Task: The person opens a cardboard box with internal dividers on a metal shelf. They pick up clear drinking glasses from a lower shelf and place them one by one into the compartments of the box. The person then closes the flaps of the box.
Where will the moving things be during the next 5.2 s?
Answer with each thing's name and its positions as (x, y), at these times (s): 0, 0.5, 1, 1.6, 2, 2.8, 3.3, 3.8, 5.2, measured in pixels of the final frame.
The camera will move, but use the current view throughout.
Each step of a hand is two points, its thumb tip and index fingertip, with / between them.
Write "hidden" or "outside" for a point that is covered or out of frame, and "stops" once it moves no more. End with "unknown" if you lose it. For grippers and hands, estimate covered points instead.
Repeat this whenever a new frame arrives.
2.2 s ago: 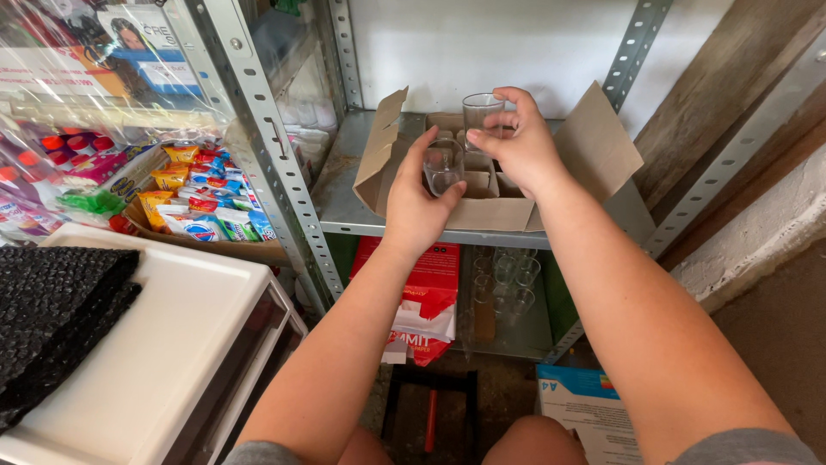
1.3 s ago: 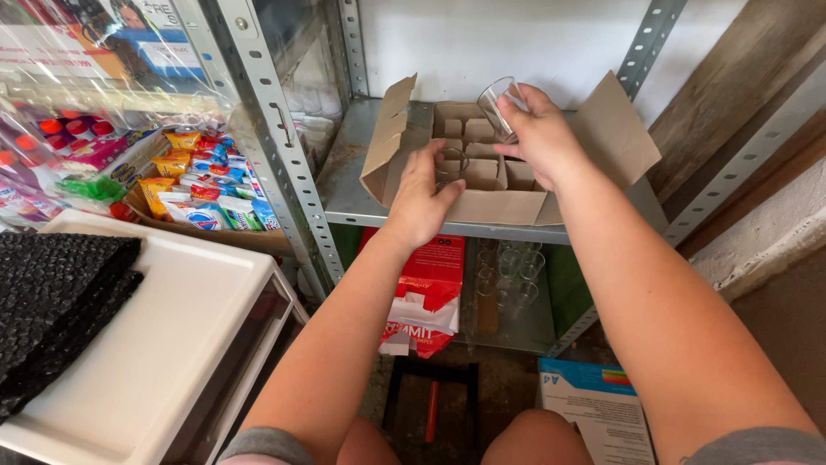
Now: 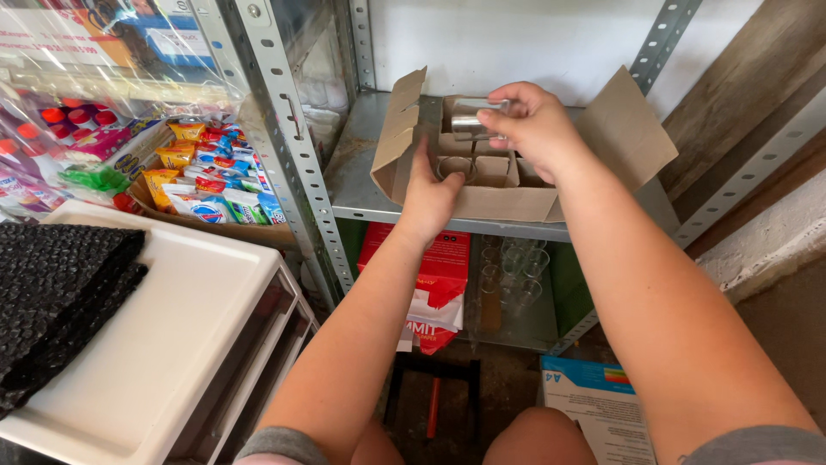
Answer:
clear drinking glass: (479, 119) (461, 124) (451, 137) (448, 143) (457, 147) stops
left hand: (466, 175)/(427, 132) (467, 180)/(428, 131) (470, 180)/(435, 146) (470, 183)/(435, 149) (465, 180)/(435, 142) (467, 156)/(445, 113) (469, 152)/(446, 126) (472, 266)/(471, 244) (476, 233)/(472, 204)
right hand: (476, 117)/(486, 100) (454, 136)/(463, 97) (443, 152)/(436, 129) (449, 146)/(439, 118) (469, 130)/(458, 119) (534, 126)/(519, 108) (524, 129)/(514, 119) (497, 189)/(488, 176) (530, 166)/(522, 156)

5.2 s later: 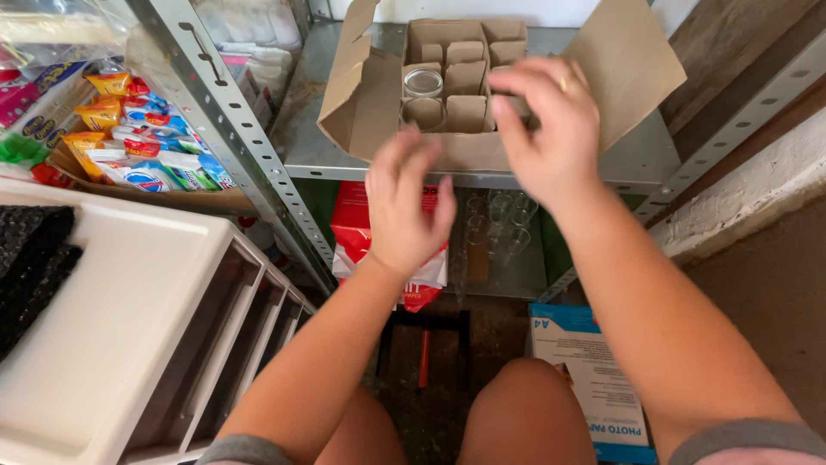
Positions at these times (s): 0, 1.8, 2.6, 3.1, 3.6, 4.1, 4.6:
clear drinking glass: hidden hidden (403, 215) (402, 215) (400, 214) (400, 212) (383, 220)
clear drinking glass: hidden hidden (436, 211) (434, 211) (432, 211) (432, 209) (454, 209)
left hand: (446, 185)/(437, 152) (378, 177)/(378, 186) (424, 225)/(396, 202) (423, 225)/(395, 203) (423, 225)/(394, 203) (422, 225)/(395, 207) (410, 233)/(374, 199)
right hand: (503, 101)/(494, 88) (395, 176)/(402, 172) (409, 227)/(431, 198) (411, 226)/(431, 197) (412, 228)/(432, 199) (410, 227)/(431, 198) (429, 221)/(465, 185)

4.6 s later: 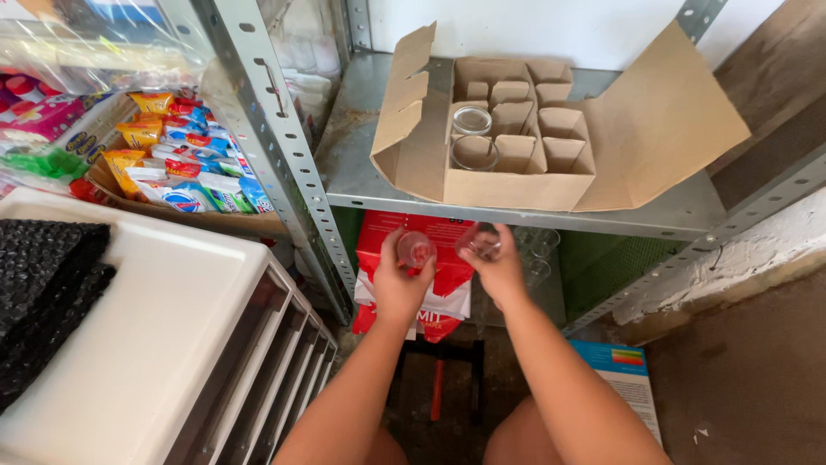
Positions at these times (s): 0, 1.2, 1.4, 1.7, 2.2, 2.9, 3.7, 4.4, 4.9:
clear drinking glass: (413, 252) (484, 63) (475, 71) (483, 78) hidden hidden hidden hidden hidden
clear drinking glass: (481, 243) (585, 289) (589, 292) (633, 170) (550, 39) (492, 53) (484, 62) (483, 74) (480, 66)
left hand: (440, 266)/(405, 230) (508, 51)/(463, 31) (500, 79)/(469, 36) (489, 103)/(492, 53) (495, 80)/(478, 73) (474, 87)/(459, 52) (488, 74)/(472, 43) (493, 76)/(477, 37) (482, 93)/(478, 49)
right hand: (457, 253)/(493, 218) (586, 329)/(584, 254) (594, 335)/(586, 250) (631, 207)/(646, 119) (538, 44)/(567, 9) (489, 71)/(487, 33) (486, 66)/(466, 52) (482, 65)/(476, 70) (533, 30)/(523, 17)

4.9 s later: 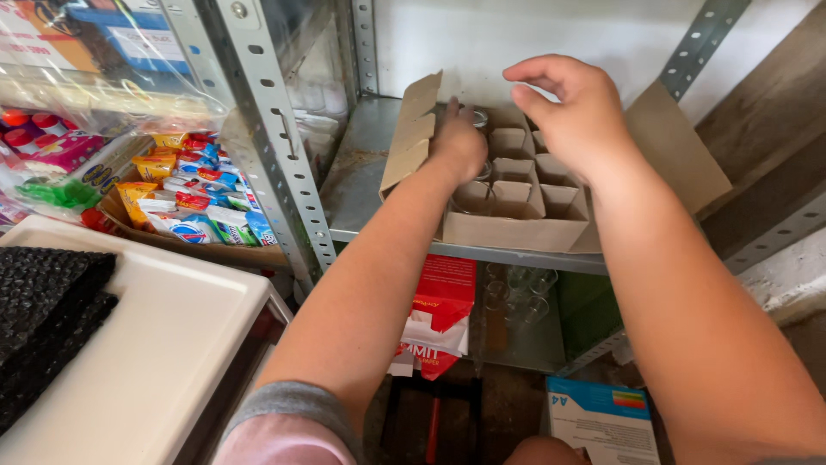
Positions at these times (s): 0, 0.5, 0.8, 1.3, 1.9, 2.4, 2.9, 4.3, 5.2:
left hand: (475, 147)/(471, 107) (477, 155)/(475, 126) (502, 136)/(495, 113) (521, 345)/(524, 332) (418, 193)/(433, 172) (414, 197)/(421, 201) (421, 209)/(423, 215) (446, 297)/(419, 274) (450, 295)/(420, 274)
right hand: (519, 100)/(510, 88) (614, 258)/(602, 245) (594, 312)/(577, 298) (507, 327)/(501, 313) (506, 205)/(502, 193) (503, 204)/(489, 204) (501, 205)/(488, 204) (438, 304)/(459, 278) (437, 302)/(458, 275)

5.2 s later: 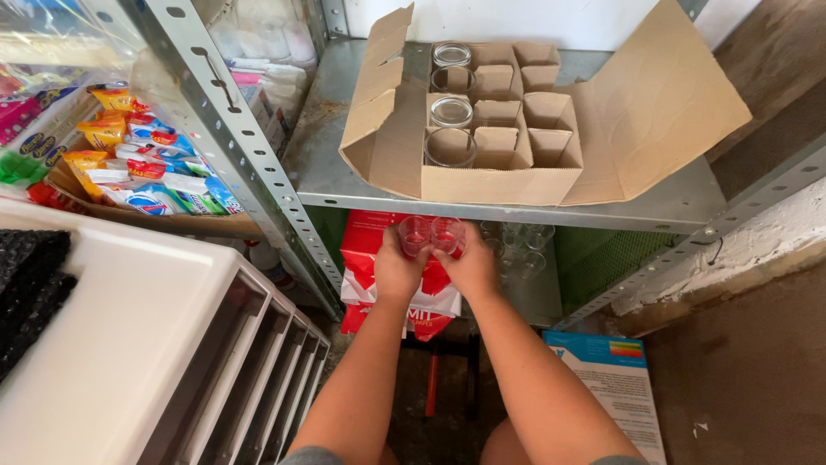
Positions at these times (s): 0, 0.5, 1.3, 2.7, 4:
clear drinking glass: (414, 235) (416, 236) (423, 266) (321, 161) (322, 144)
clear drinking glass: (447, 236) (448, 236) (467, 264) (418, 56) (316, 100)
left hand: (441, 247)/(409, 227) (442, 247)/(410, 226) (454, 280)/(421, 246) (351, 178)/(294, 143) (343, 171)/(301, 159)
right hand: (428, 255)/(450, 226) (428, 255)/(450, 226) (448, 285)/(469, 244) (387, 120)/(408, 25) (346, 124)/(331, 81)

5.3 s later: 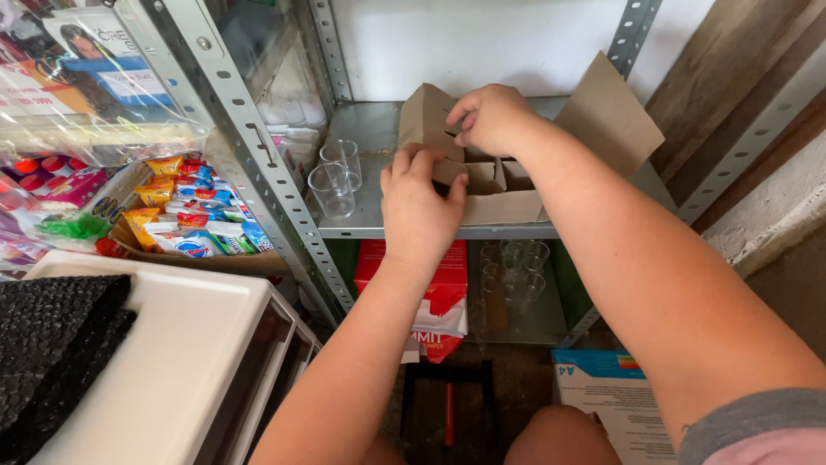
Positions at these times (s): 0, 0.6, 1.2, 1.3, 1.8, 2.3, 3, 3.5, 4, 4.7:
left hand: (462, 186)/(443, 165) (453, 188)/(438, 168) (460, 188)/(445, 163) (463, 186)/(448, 161) (452, 184)/(440, 162) (452, 185)/(439, 164) (467, 191)/(454, 144) (462, 198)/(457, 149) (468, 192)/(458, 151) (475, 193)/(450, 151)
right hand: (458, 150)/(450, 133) (473, 157)/(467, 140) (470, 173)/(465, 150) (472, 173)/(466, 156) (472, 170)/(472, 152) (481, 176)/(477, 174) (492, 134)/(475, 113) (435, 120)/(437, 111) (450, 122)/(434, 113) (486, 185)/(475, 183)

